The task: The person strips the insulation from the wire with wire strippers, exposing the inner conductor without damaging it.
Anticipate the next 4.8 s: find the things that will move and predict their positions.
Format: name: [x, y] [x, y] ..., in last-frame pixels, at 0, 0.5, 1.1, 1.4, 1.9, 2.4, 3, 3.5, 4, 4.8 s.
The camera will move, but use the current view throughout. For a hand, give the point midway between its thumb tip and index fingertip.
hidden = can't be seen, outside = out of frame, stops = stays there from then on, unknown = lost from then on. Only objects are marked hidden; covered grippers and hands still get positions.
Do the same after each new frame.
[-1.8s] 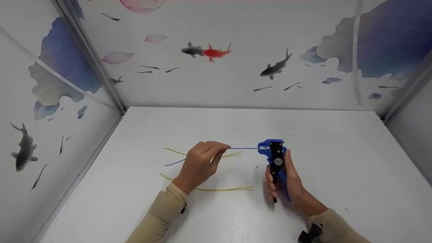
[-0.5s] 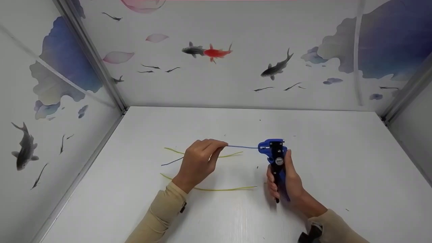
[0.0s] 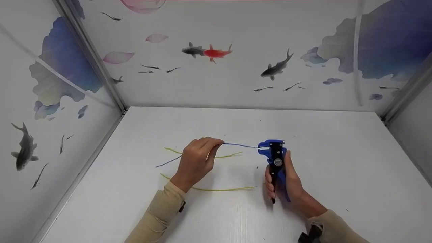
blue wire: [207, 145] [206, 145] [199, 140] [201, 142] [203, 145] [204, 148] [205, 161] [205, 169] stops
left hand: [224, 145] [223, 144] [215, 139] [218, 141] [221, 144] [224, 149] [224, 164] [224, 168] [215, 159] [212, 162]

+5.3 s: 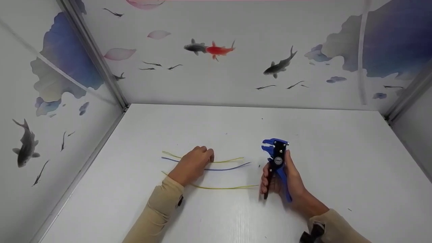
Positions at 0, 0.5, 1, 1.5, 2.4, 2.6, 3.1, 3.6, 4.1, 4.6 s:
yellow wire: [204, 161] [203, 158] [203, 151] [206, 146] [210, 143] [210, 143] [212, 144] stops
left hand: [214, 161] [212, 158] [216, 152] [222, 148] [224, 144] [224, 144] [226, 145] stops

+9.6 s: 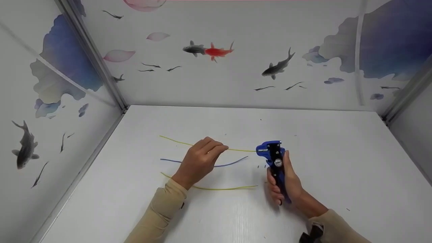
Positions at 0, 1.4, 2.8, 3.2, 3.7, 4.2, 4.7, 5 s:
left hand: [228, 149] [229, 149] [224, 145] [223, 144] [223, 145] [224, 148] [219, 150] [219, 150]

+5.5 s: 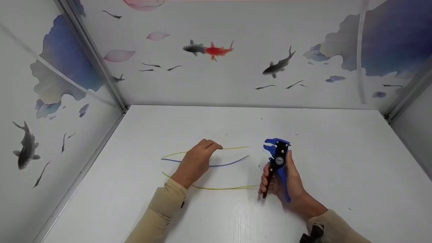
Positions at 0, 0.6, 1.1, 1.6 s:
blue and black wire stripper: [279, 161] [280, 160] [278, 156] [282, 151]
yellow wire: [205, 150] [206, 152] [205, 155] [205, 159]
right hand: [279, 164] [279, 163] [276, 153] [284, 145]

